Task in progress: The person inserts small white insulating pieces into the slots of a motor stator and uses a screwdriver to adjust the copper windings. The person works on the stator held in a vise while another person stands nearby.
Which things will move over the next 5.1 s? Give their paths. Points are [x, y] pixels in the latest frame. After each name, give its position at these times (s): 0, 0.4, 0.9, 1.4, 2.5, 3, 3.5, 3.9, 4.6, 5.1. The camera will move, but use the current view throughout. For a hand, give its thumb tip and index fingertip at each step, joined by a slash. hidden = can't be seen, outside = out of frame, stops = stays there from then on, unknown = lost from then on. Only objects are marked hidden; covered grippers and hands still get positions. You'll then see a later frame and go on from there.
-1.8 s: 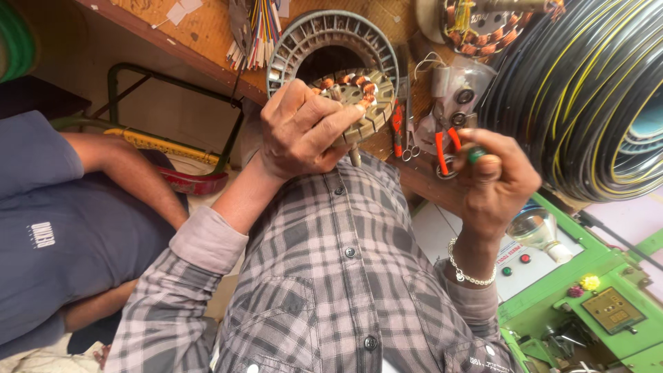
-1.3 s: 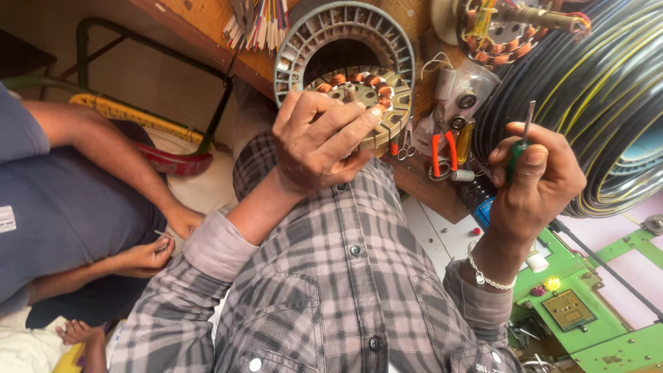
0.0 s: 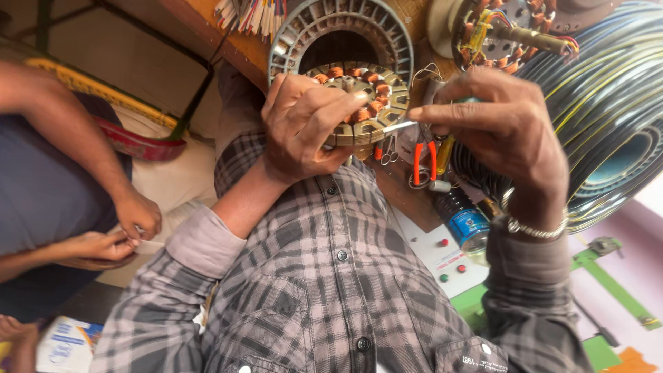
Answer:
motor stator with copper windings and shaft: [358, 102] [353, 103] [355, 105] [353, 112] [378, 114] [415, 107] [388, 111] [376, 107] [370, 103] [367, 102]
green-handled screwdriver: [445, 114] [408, 109] [406, 110] [408, 105] [475, 162] [454, 205] [467, 181] [473, 195] [461, 158] [452, 151]
left hand: [374, 135]/[358, 100] [377, 134]/[360, 108] [374, 132]/[360, 108] [372, 137]/[355, 108] [368, 153]/[394, 150] [363, 105]/[381, 91] [378, 132]/[383, 95] [373, 123]/[379, 91] [374, 119]/[382, 92] [371, 117]/[382, 91]
right hand: [430, 128]/[414, 111] [435, 104]/[406, 96] [439, 105]/[405, 101] [439, 103]/[404, 95] [494, 154]/[469, 144] [471, 200]/[454, 189] [472, 187]/[483, 172] [473, 194]/[551, 169] [426, 159]/[551, 126] [415, 132]/[505, 106]

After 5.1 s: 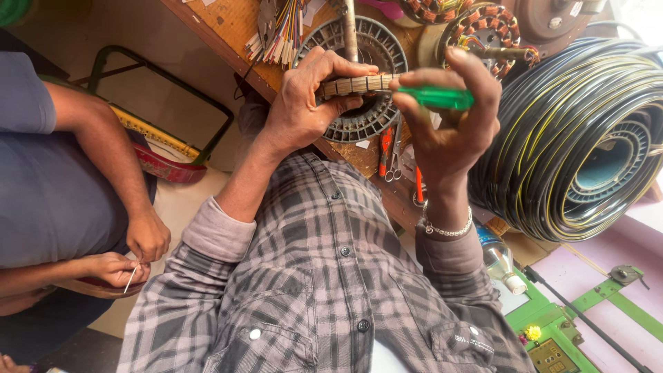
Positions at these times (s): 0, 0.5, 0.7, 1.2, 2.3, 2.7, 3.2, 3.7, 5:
motor stator with copper windings and shaft: [356, 86] [362, 78] [365, 78] [369, 74] [367, 80] [363, 80] [359, 91] [361, 92] [373, 84]
green-handled screwdriver: [425, 96] [418, 106] [431, 96] [437, 94] [417, 107] [410, 117] [395, 109] [421, 97] [493, 115]
left hand: [360, 101]/[368, 73] [361, 94]/[365, 65] [363, 91]/[368, 63] [367, 88]/[365, 58] [365, 96]/[367, 67] [362, 97]/[368, 66] [355, 106]/[366, 76] [354, 111]/[367, 80] [364, 96]/[364, 78]
right hand: [394, 89]/[457, 46] [402, 111]/[441, 87] [422, 103]/[452, 79] [421, 98]/[453, 81] [424, 117]/[410, 90] [401, 117]/[395, 100] [400, 112]/[391, 99] [406, 112]/[409, 95] [495, 113]/[466, 120]

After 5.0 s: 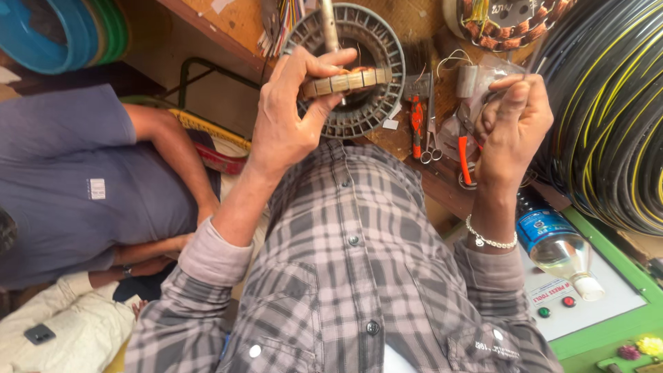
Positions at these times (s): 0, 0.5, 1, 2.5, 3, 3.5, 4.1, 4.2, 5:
motor stator with copper windings and shaft: [344, 82] [344, 80] [336, 80] [328, 76] [336, 71] [329, 78] [330, 83] [326, 89] [326, 83]
green-handled screwdriver: [523, 85] [475, 96] [492, 111] [370, 92] [366, 99] [502, 111] [429, 124] [400, 104] [344, 113]
left hand: [338, 95]/[330, 78] [342, 102]/[336, 66] [337, 96]/[321, 71] [349, 91]/[335, 54] [352, 90]/[342, 49] [341, 92]/[332, 58] [339, 103]/[330, 65] [337, 107]/[322, 69] [348, 93]/[338, 63]
right hand: [522, 83]/[491, 95] [461, 142]/[483, 81] [503, 126]/[486, 102] [385, 113]/[369, 87] [377, 119]/[371, 90] [481, 147]/[541, 80] [397, 126]/[450, 90] [376, 114]/[453, 76] [343, 107]/[325, 79]

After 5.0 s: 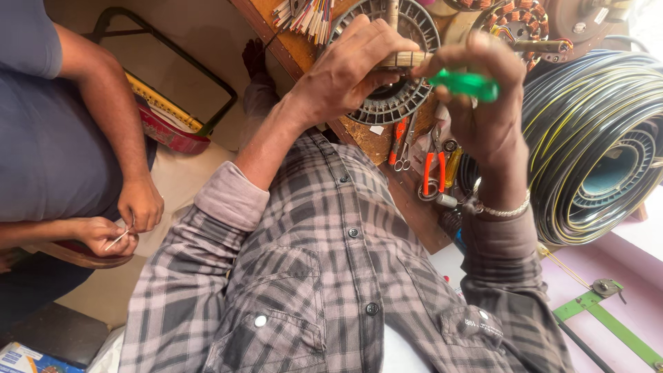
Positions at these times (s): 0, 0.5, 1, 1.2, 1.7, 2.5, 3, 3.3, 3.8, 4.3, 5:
motor stator with copper windings and shaft: [392, 61] [375, 63] stops
green-handled screwdriver: [454, 81] [579, 61] [494, 96] [327, 108] [275, 133] [248, 125] [258, 116] [255, 127] [277, 94] [295, 110] [296, 118]
left hand: [401, 79]/[416, 47] [318, 51]/[313, 34] [222, 139]/[210, 144] [252, 145]/[239, 151] [225, 183]/[232, 184] [237, 217]/[250, 219] [243, 219]/[248, 210] [245, 218]/[248, 208] [244, 198]/[249, 190] [239, 197]/[244, 190] [245, 197]/[249, 191]
right hand: [438, 79]/[476, 40] [581, 89]/[613, 39] [530, 106]/[499, 79] [342, 110]/[324, 96] [264, 110]/[260, 135] [236, 104]/[237, 134] [250, 92]/[249, 122] [241, 101]/[242, 133] [274, 73]/[265, 96] [287, 87]/[280, 108] [286, 92]/[277, 115]

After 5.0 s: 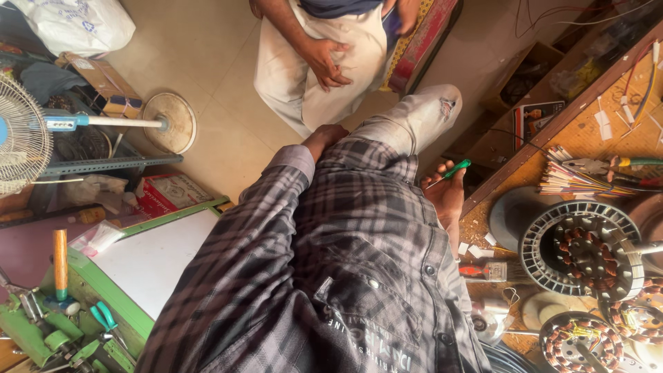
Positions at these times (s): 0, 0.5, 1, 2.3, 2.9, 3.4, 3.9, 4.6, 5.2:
motor stator with copper windings and shaft: [601, 255] [601, 255] [601, 255] [601, 255] [601, 255] [601, 255] [588, 240] [556, 217] [559, 225]
green-handled screwdriver: [451, 172] [479, 184] outside hidden hidden [642, 356] outside outside outside
left hand: [365, 140]/[364, 141] [360, 136]/[357, 135] [372, 122]/[368, 126] unknown
right hand: [472, 160]/[452, 155] [464, 187]/[452, 181] [564, 298]/[555, 270] outside outside outside [620, 303]/[637, 316] [586, 247]/[613, 261] [610, 278]/[630, 292]

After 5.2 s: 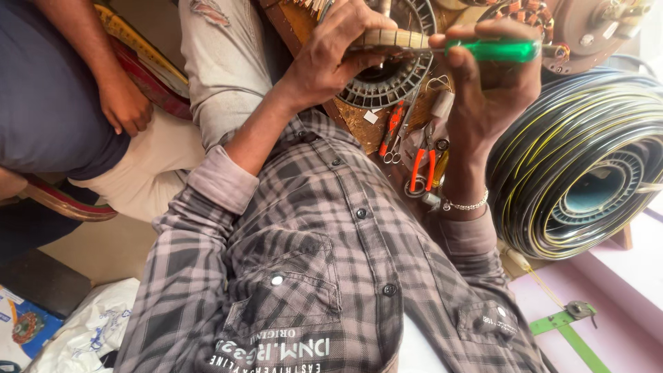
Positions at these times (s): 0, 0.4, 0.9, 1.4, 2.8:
motor stator with copper windings and shaft: [387, 42] [392, 37] [398, 39] [378, 41] [413, 46]
green-handled screwdriver: [479, 50] [463, 39] [462, 64] outside outside
left hand: [387, 55]/[389, 25] [396, 51]/[402, 11] [398, 48]/[403, 9] [380, 51]/[390, 27] [422, 61]/[430, 27]
right hand: [454, 43]/[486, 21] [431, 45]/[457, 33] [434, 81]/[450, 64] [421, 69]/[430, 18] [434, 63]/[433, 29]

